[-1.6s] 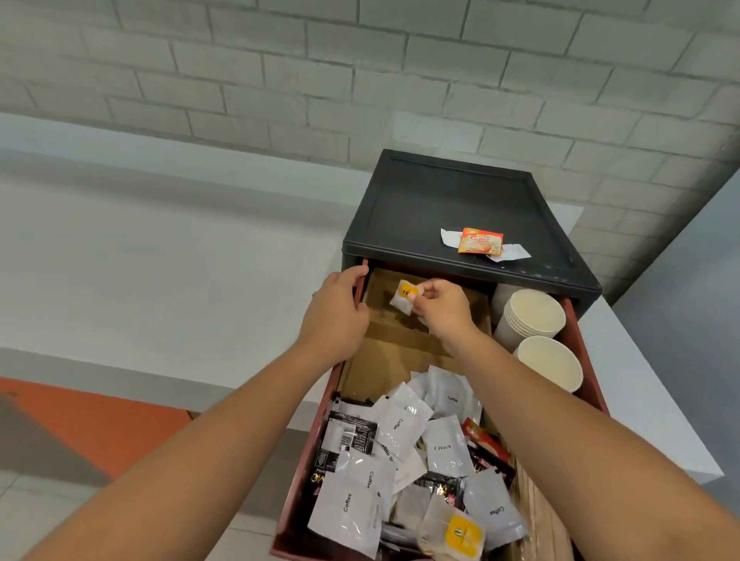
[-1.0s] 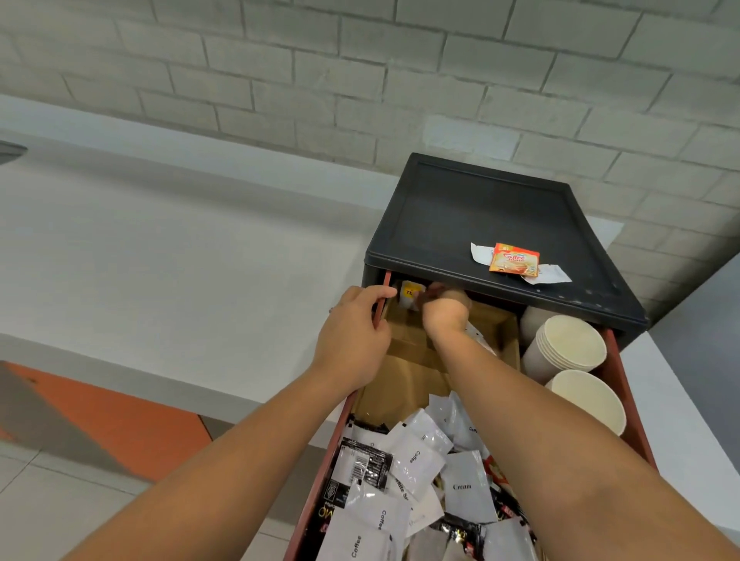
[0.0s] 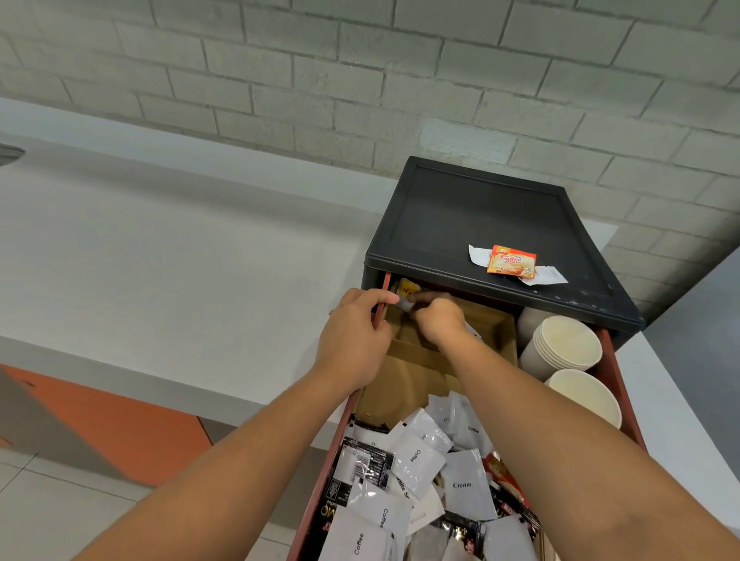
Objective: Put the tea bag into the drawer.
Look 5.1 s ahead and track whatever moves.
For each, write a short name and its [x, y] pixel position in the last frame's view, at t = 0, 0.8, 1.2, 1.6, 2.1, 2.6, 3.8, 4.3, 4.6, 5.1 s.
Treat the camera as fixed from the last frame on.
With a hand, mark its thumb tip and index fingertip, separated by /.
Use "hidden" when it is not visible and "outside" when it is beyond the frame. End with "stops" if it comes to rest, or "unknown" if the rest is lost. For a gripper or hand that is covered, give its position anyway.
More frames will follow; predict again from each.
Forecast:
tea bag with yellow tag: outside outside outside [501, 507] [453, 355] [407, 311] [406, 298] [413, 304] stops
white coffee packet: [415, 462] [415, 462] [415, 462] [415, 462] [415, 462] [415, 462] [415, 462] [415, 462] [413, 455] [445, 433]
left hand: [383, 314]/[397, 292] [381, 311]/[395, 292] [381, 312]/[393, 293] [380, 312]/[392, 293] [381, 314]/[395, 297] [385, 314]/[399, 298] [384, 314]/[400, 299] [383, 315]/[399, 299] [384, 313]/[400, 300] [454, 350]/[451, 333]
right hand: [413, 304]/[407, 293] [466, 526]/[468, 515] outside/[480, 553] [487, 497]/[480, 496] [451, 343]/[441, 340] [414, 305]/[413, 301] [407, 314]/[407, 301] [416, 374]/[419, 374] [397, 470]/[410, 417] [434, 433]/[437, 391]

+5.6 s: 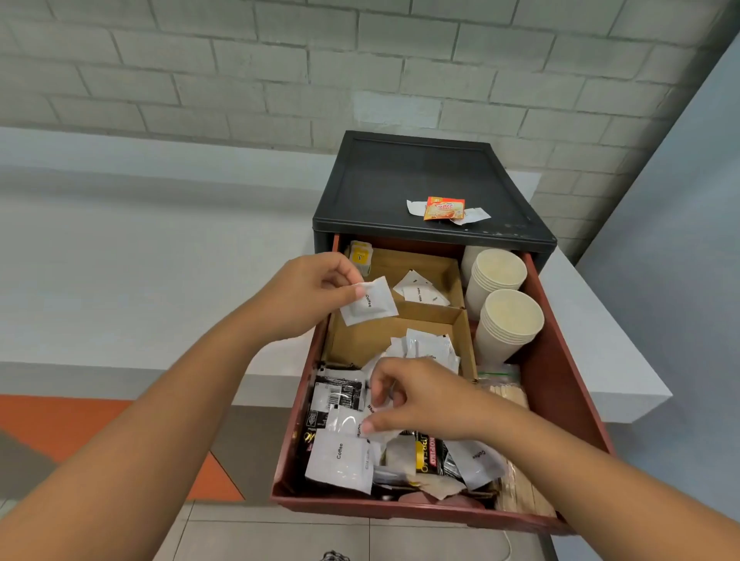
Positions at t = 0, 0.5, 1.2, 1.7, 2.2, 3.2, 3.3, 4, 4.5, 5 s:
white coffee packet: [369, 301] [359, 307] [368, 305] [379, 324] [395, 326] [407, 331] [406, 329] [411, 311] [414, 343] [408, 345]
white coffee packet: [350, 423] [380, 387] [360, 295] hidden hidden hidden hidden hidden hidden hidden
white coffee packet: [341, 460] [341, 460] [354, 453] [418, 307] [404, 323] hidden hidden hidden hidden hidden
white coffee packet: [476, 460] [476, 460] [476, 460] [476, 460] [476, 460] [441, 330] [438, 331] [441, 311] [429, 345] [425, 345]
left hand: [364, 286]/[363, 288] [353, 289]/[364, 277] [361, 284]/[374, 263] [370, 295]/[393, 310] [403, 318]/[402, 302] [398, 336]/[428, 299] [399, 335]/[427, 297] [412, 306]/[426, 282] [415, 324]/[428, 321] [409, 322]/[438, 317]
right hand: [358, 428]/[374, 400] [383, 387]/[386, 380] [342, 475]/[351, 440] [429, 314]/[427, 312] [431, 389]/[449, 365] [435, 322]/[439, 306] [433, 318]/[443, 309] [440, 308]/[441, 276] [438, 350]/[429, 321] [456, 364]/[443, 364]

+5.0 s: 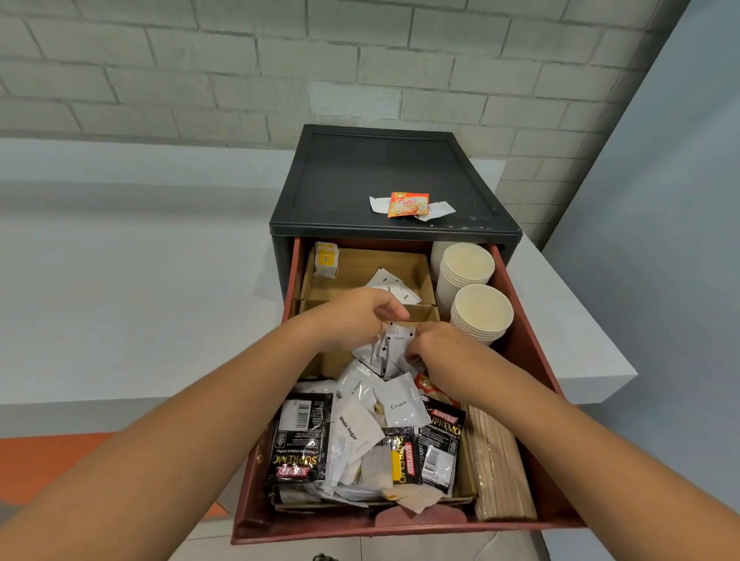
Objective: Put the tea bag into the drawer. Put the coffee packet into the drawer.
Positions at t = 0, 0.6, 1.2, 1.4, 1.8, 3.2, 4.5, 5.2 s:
black Kopiko coffee sachet: [301, 437] [301, 437] [301, 437] [300, 436] [299, 440] [358, 379] [313, 314] [328, 280]
white creamer packet: hidden hidden hidden hidden hidden [344, 467] [323, 468] [406, 281]
white coffee packet: hidden hidden hidden hidden hidden [334, 342] [323, 258] [331, 229]
left hand: [379, 325]/[408, 319] [331, 327]/[348, 310] [299, 337]/[328, 323] [298, 338]/[327, 323] [299, 339]/[329, 326] [303, 306]/[321, 297] [327, 294]/[331, 266] [337, 261]/[337, 237]
right hand: [429, 365]/[416, 366] [336, 410]/[336, 369] [291, 434]/[315, 353] [286, 443]/[305, 362] [293, 430]/[302, 364] [336, 398]/[339, 340] [335, 470]/[313, 461] [418, 287]/[420, 290]

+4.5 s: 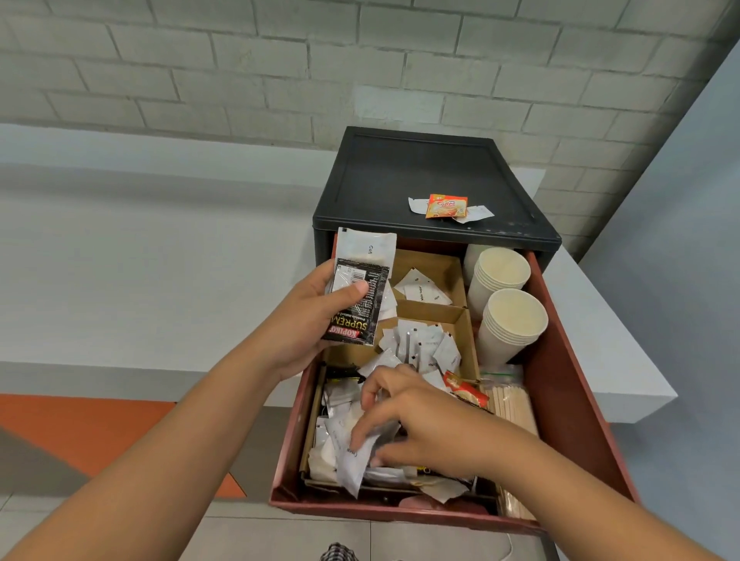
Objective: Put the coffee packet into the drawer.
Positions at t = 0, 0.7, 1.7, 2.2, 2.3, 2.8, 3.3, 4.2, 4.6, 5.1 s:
black Kopiko coffee sachet: [354, 302] [367, 273] [381, 272] [401, 258] [409, 252] [413, 280] [360, 344] stops
white creamer packet: [353, 449] [444, 278] [410, 203] stops
tea bag with yellow tag: hidden hidden hidden hidden [369, 270] [342, 251] [346, 252] [397, 244] [388, 272] [370, 266]
tea bag with yellow tag: hidden hidden hidden hidden hidden hidden hidden [332, 237] [333, 240] [315, 247]
white coffee packet: [365, 251] [374, 225] [382, 221] [372, 226] [371, 226] [341, 209] [348, 212] [330, 215] [330, 216] [313, 221]
left hand: [367, 285]/[372, 260] [377, 255]/[378, 233] [389, 248]/[393, 224] [372, 242]/[386, 233] [370, 242]/[383, 231] [338, 225]/[345, 214] [343, 225]/[354, 218] [326, 228]/[333, 219] [323, 230]/[332, 221] [305, 235]/[318, 226]
right hand: [363, 453]/[344, 442] [455, 285]/[458, 286] [373, 270]/[398, 224] [399, 256]/[405, 224] [409, 249]/[415, 222] [422, 291]/[426, 288] [371, 330]/[367, 317] [407, 237]/[402, 224] [393, 261]/[389, 258] [373, 261]/[374, 258]

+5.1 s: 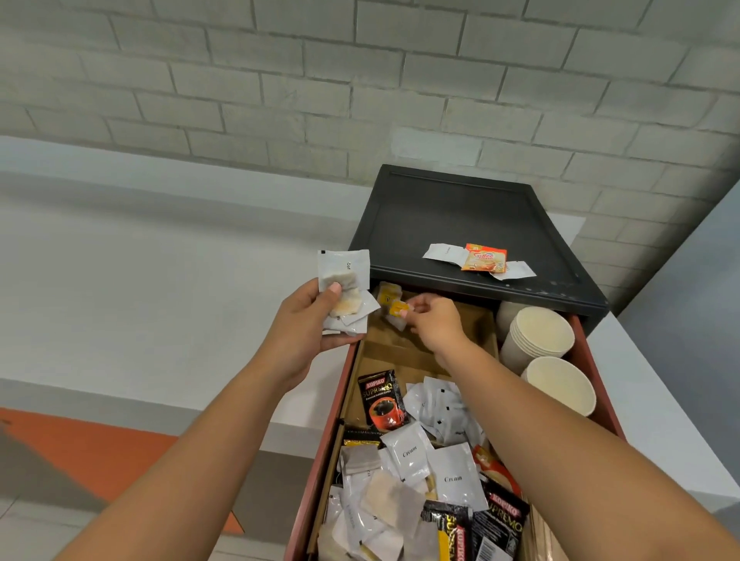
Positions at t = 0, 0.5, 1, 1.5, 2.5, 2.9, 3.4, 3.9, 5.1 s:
tea bag with yellow tag: [398, 313] [387, 304] [387, 299] [387, 299] [387, 299] [387, 299] hidden hidden hidden
tea bag with yellow tag: [345, 296] [344, 294] [353, 294] [379, 312] [408, 317] [386, 321] [383, 313] [387, 305] hidden
white coffee packet: [345, 270] [342, 267] [351, 269] [381, 283] [341, 281] [341, 286] [334, 286] [341, 287] [447, 378]
white creamer packet: hidden hidden hidden hidden [353, 317] [352, 320] [345, 315] [352, 315] [409, 340]
left hand: [336, 283]/[349, 275] [332, 282]/[347, 276] [343, 283]/[357, 277] [375, 294]/[393, 296] [330, 286]/[343, 285] [329, 295]/[345, 295] [322, 294]/[337, 293] [328, 294]/[343, 292] [392, 329]/[404, 304]
right hand: [401, 308]/[402, 305] [389, 304]/[398, 307] [397, 303]/[395, 307] [393, 326]/[383, 302] [420, 307]/[413, 303] [394, 313]/[390, 310] [388, 311]/[393, 312] [380, 324]/[390, 321] [456, 374]/[446, 363]

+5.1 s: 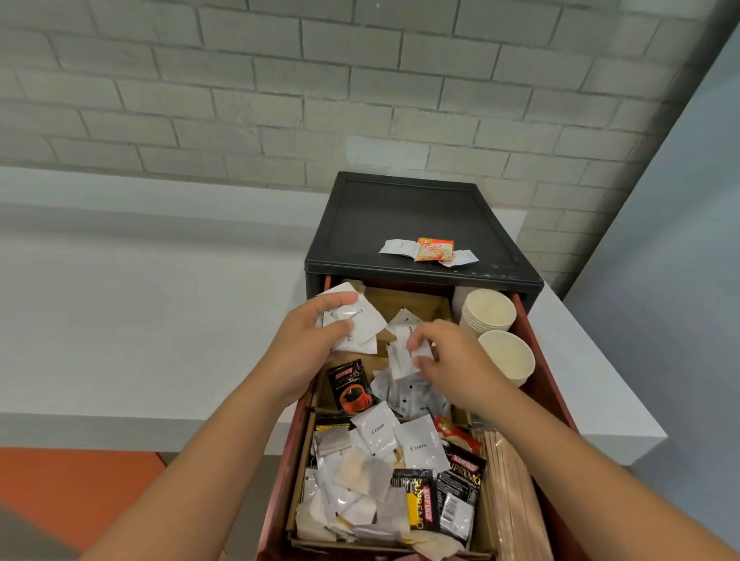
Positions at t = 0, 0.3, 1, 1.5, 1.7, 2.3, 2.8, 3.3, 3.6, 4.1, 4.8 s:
white coffee packet: [407, 357] [404, 382] hidden hidden hidden hidden hidden hidden hidden hidden hidden
white creamer packet: [363, 318] [370, 315] [393, 296] [428, 246] [427, 246] [415, 240] stops
white creamer packet: hidden [365, 343] [368, 338] [368, 334] [367, 332] [381, 309] [442, 249] stops
white creamer packet: hidden hidden [340, 320] [338, 320] [336, 318] [344, 322] [361, 318] [370, 315] [390, 290] [446, 237] [449, 244]
white sugar packet: hidden hidden [357, 302] [356, 299] [354, 299] [349, 300] [346, 300] [344, 305] [361, 313] [366, 318] [382, 316]
left hand: [352, 316]/[361, 292] [360, 317]/[362, 285] [360, 321]/[358, 288] [360, 320]/[356, 287] [361, 318]/[354, 287] [348, 325]/[360, 285] [358, 322]/[357, 280] [364, 321]/[355, 277] [354, 325]/[357, 283] [364, 324]/[362, 292] [364, 325]/[368, 303]
right hand: [414, 353]/[404, 344] [418, 387]/[411, 378] [403, 297]/[405, 279] [443, 249]/[441, 242] [417, 246]/[416, 237] [386, 311]/[392, 292] [448, 250]/[446, 248] [368, 327]/[371, 312] [391, 301]/[394, 289] [447, 241]/[450, 233] [388, 322]/[384, 315]

